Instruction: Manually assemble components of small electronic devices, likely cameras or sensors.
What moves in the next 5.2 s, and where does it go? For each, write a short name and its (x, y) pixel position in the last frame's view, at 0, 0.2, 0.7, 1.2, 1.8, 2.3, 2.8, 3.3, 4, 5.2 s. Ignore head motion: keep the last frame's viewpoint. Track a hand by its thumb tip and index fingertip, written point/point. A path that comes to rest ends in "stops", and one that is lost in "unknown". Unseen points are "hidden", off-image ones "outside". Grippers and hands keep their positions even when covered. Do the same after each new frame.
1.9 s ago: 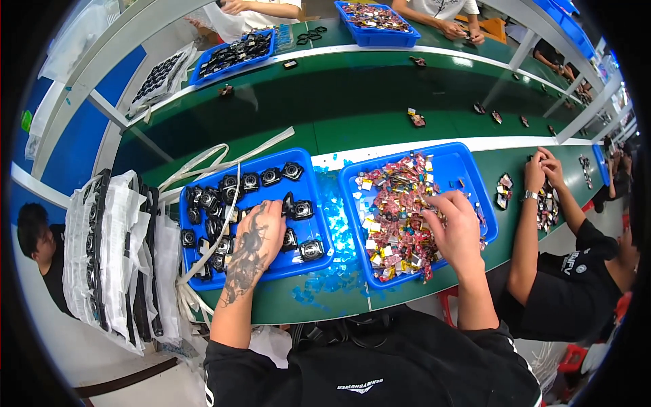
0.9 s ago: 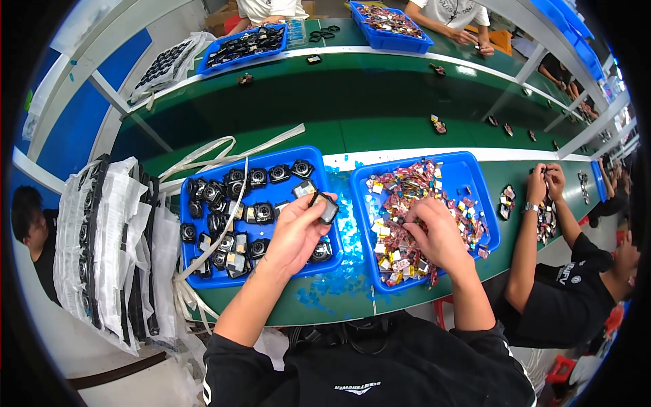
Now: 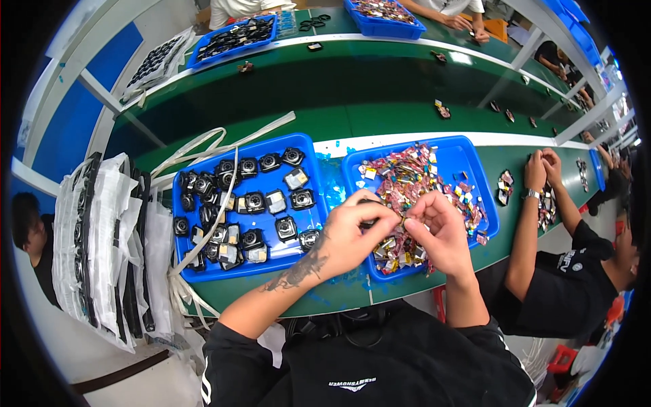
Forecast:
black camera housing: (367, 214) (365, 209) (362, 222) (337, 228) (298, 236) (303, 211) (338, 213) (339, 216) (339, 221) (333, 230)
red circuit board with battery: (400, 217) (403, 215) (392, 222) (367, 229) (318, 227) (351, 213) (357, 223) (349, 230) (347, 235) (343, 247)
left hand: (390, 226)/(393, 219) (386, 214)/(391, 209) (386, 233)/(384, 226) (366, 238)/(365, 231) (329, 235)/(333, 235) (312, 210)/(317, 187) (341, 224)/(349, 205) (339, 235)/(340, 208) (338, 241)/(340, 212) (342, 246)/(348, 233)
right hand: (406, 223)/(413, 212) (410, 222)/(415, 212) (393, 222)/(398, 217) (375, 231)/(382, 225) (362, 222)/(359, 213) (373, 220)/(375, 210) (350, 223)/(350, 211) (352, 229)/(352, 221) (348, 233)/(350, 228) (360, 243)/(363, 236)

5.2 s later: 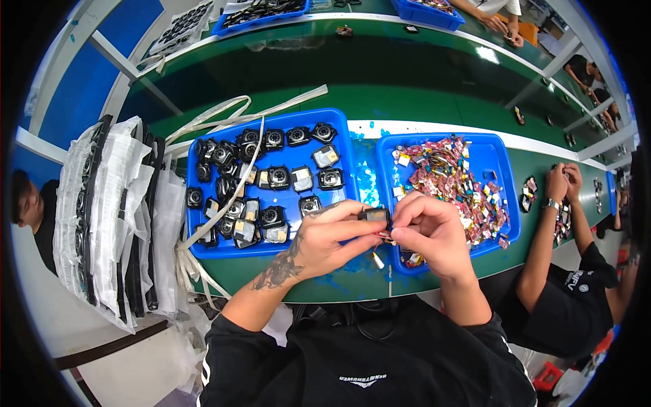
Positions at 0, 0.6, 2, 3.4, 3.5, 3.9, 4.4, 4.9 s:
black camera housing: (374, 217) (380, 207) (402, 86) (422, 88) stops
black camera housing: (279, 177) (279, 177) (278, 173) (341, 191) (344, 193) (346, 203) (342, 200) (330, 187)
red circuit board with battery: (386, 237) (391, 211) (397, 82) (421, 84) stops
left hand: (371, 233)/(380, 220) (373, 228)/(381, 203) (285, 194)/(286, 167) (365, 212)/(366, 206) (368, 215)/(368, 208) (370, 224)/(368, 213) (368, 226)/(367, 217) (356, 208)/(358, 200)
right hand: (392, 232)/(396, 225) (387, 219)/(399, 206) (397, 93)/(406, 84) (380, 228)/(381, 220) (385, 215)/(387, 205) (378, 209)/(378, 216) (381, 208)/(381, 214) (390, 201)/(378, 188)

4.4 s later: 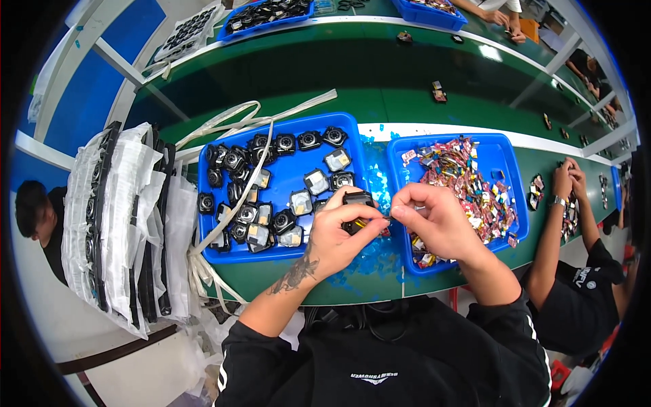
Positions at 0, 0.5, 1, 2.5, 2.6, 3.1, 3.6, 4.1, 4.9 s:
black camera housing: (357, 202) (346, 189) (340, 195) (398, 203) (397, 204) (400, 209) (407, 200) (402, 212) (402, 205)
red circuit board with battery: (384, 229) (381, 211) (439, 205) (415, 213) (417, 214) (422, 216) (426, 217) (419, 229) (412, 214)
left hand: (382, 228)/(380, 219) (369, 210)/(371, 202) (336, 197)/(324, 169) (377, 232)/(378, 202) (377, 232)/(379, 204) (378, 234)/(377, 208) (371, 214)/(371, 187) (383, 234)/(387, 217) (385, 231)/(388, 204)
right hand: (394, 209)/(394, 216) (402, 203)/(391, 190) (406, 208)/(405, 200) (395, 222)/(396, 217) (396, 222)/(397, 217) (394, 222)/(402, 219) (400, 227)/(405, 215) (405, 226)/(403, 225) (400, 223)/(419, 216)

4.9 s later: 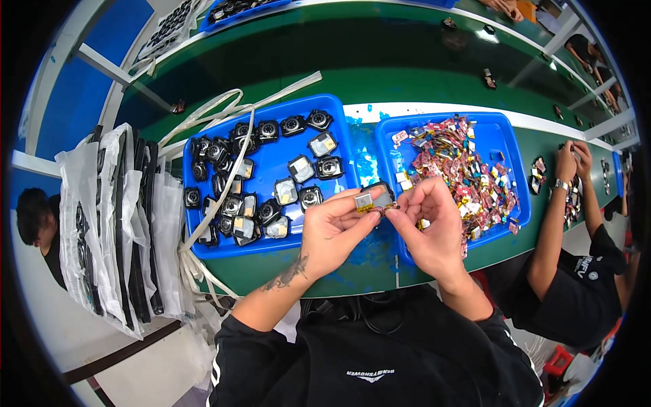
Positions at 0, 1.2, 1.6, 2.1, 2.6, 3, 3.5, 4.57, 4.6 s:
black camera housing: (378, 196) (419, 75) (440, 74) stops
black camera housing: (286, 191) (277, 186) (309, 174) (360, 183) (355, 199) (348, 195) (356, 200) (365, 188) (365, 189)
red circuit board with battery: (388, 208) (416, 72) (437, 71) stops
red circuit board with battery: hidden hidden (426, 137) (394, 197) (384, 217) (376, 210) (377, 213) stops
left hand: (374, 219)/(377, 190) (287, 187)/(279, 164) (309, 172)/(301, 155) (387, 212)/(391, 188) (377, 227)/(380, 216) (373, 222)/(373, 210) (376, 224)/(378, 218) (366, 210)/(368, 171) (365, 210)/(368, 172)
right hand: (390, 210)/(410, 202) (416, 79)/(420, 71) (436, 140)/(440, 131) (398, 201)/(399, 198) (388, 219)/(390, 208) (382, 213)/(385, 207) (385, 208)/(383, 198) (372, 202)/(373, 196) (372, 201)/(373, 195)

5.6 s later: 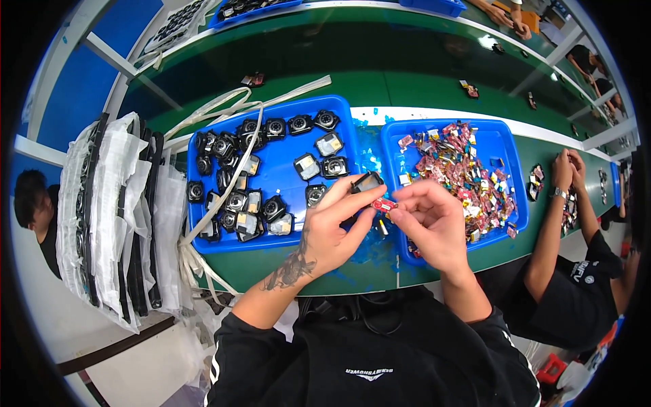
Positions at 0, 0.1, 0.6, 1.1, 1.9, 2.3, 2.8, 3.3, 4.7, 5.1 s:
black camera housing: (367, 184) (368, 191) (381, 200) (366, 204) (361, 135) (394, 78) (411, 73) stops
black camera housing: (306, 166) (306, 166) (306, 166) (306, 166) (306, 166) (297, 163) (307, 162) (312, 162) (339, 184) (333, 180)
red circuit board with battery: (384, 206) (383, 213) (396, 216) (376, 212) (359, 129) (392, 75) (409, 70) stops
red circuit board with battery: hidden hidden hidden hidden hidden hidden hidden (401, 144) (369, 196) (364, 185)
left hand: (370, 212)/(382, 193) (372, 214)/(381, 193) (382, 222)/(390, 201) (377, 217)/(386, 185) (308, 165)/(300, 143) (305, 164)/(296, 157) (308, 158)/(306, 141) (314, 160)/(314, 140) (371, 209)/(368, 198) (363, 198)/(363, 190)
right hand: (393, 213)/(396, 203) (394, 216)/(396, 207) (394, 219)/(402, 203) (393, 209)/(403, 191) (386, 128)/(384, 108) (397, 79)/(404, 67) (413, 144)/(415, 132) (406, 142)/(417, 133) (375, 191)/(377, 178) (383, 207)/(383, 201)

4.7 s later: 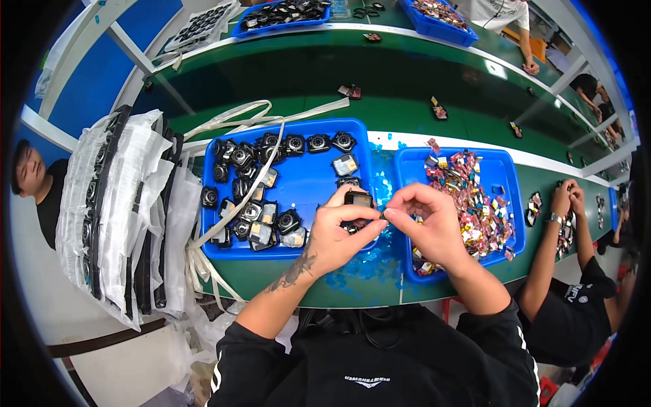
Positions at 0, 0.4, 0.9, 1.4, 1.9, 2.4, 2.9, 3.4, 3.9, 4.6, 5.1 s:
black camera housing: (358, 201) (352, 198) (367, 195) (378, 198) (378, 199) (373, 191) (379, 212) (384, 208) (379, 213) (383, 198) (398, 104)
red circuit board with battery: (382, 215) (378, 204) (411, 208) (392, 213) (383, 227) (383, 212) (393, 226) (388, 220) (393, 216) (384, 204) (391, 101)
left hand: (383, 228)/(381, 216) (376, 216)/(376, 209) (371, 209)/(377, 183) (377, 218)/(380, 182) (376, 220)/(382, 183) (370, 210)/(375, 183) (385, 232)/(389, 220) (384, 227)/(391, 203) (384, 225)/(391, 200) (374, 216)/(371, 171) (344, 176)/(340, 163)
right hand: (389, 210)/(391, 199) (394, 226)/(396, 221) (407, 212)/(411, 199) (385, 210)/(386, 204) (382, 211)/(393, 209) (388, 225)/(394, 212) (401, 225)/(405, 223) (395, 221)/(409, 209) (397, 219)/(415, 212) (395, 194)/(392, 166) (399, 101)/(403, 89)

